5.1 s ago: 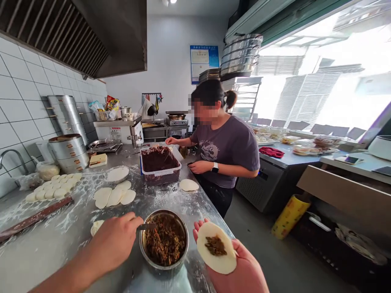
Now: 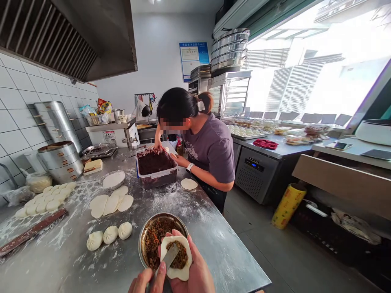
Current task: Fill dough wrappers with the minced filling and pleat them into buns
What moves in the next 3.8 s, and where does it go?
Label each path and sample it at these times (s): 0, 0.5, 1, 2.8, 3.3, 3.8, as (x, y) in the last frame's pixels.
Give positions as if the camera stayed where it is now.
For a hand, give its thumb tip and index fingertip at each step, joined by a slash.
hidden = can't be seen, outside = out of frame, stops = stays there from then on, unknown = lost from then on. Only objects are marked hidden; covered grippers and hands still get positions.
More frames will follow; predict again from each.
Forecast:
dough wrapper with minced filling: (177, 256) (178, 257) hidden (187, 253) (186, 254) (194, 265)

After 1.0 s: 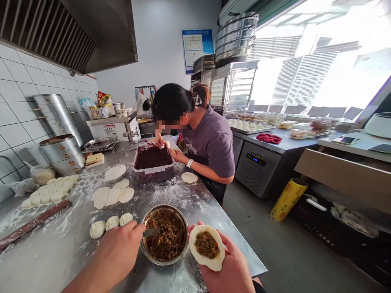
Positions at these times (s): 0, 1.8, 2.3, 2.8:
dough wrapper with minced filling: hidden (187, 243) (186, 244) (193, 254)

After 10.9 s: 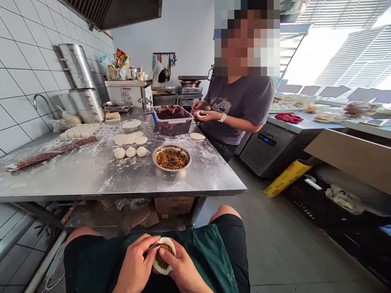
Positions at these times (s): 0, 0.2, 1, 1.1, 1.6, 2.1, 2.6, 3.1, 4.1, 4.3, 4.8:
flat metal filling spatula: (153, 247) (154, 248) (168, 267) (166, 261) (166, 261) (169, 270) (166, 260) (170, 265) (167, 265) (169, 264) (169, 267)
left hand: (157, 244)/(161, 239) (157, 245)/(162, 241) (158, 253)/(165, 248) (157, 250)/(164, 246) (153, 250)/(163, 242) (157, 253)/(164, 247) (158, 246)/(163, 239) (156, 248)/(164, 242) (154, 247)/(161, 246) (155, 249)/(163, 245) (156, 251)/(165, 241)
right hand: (161, 248)/(157, 245) (160, 249)/(158, 249) (160, 255)/(159, 257) (159, 259)/(159, 254) (159, 246)/(158, 248) (160, 251)/(159, 254) (165, 246)/(159, 242) (160, 247)/(158, 249) (161, 247)/(156, 248) (162, 250)/(157, 246) (161, 252)/(157, 250)

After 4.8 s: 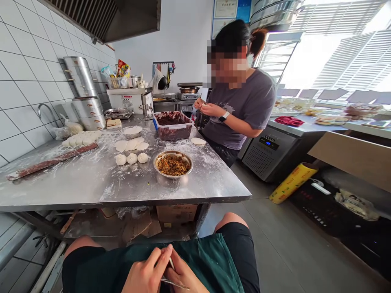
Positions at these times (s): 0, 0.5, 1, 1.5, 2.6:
dough wrapper with minced filling: (170, 265) (171, 272) stops
flat metal filling spatula: (173, 284) (169, 288) (173, 286) (175, 288) outside
left hand: (159, 266)/(169, 254) (163, 266)/(170, 260) (163, 265)/(171, 257) (162, 268)/(171, 254) (160, 275)/(167, 267)
right hand: (165, 267)/(160, 264) (172, 240)/(166, 264) (174, 239)/(163, 261) (173, 239)/(162, 261) (170, 240)/(162, 264)

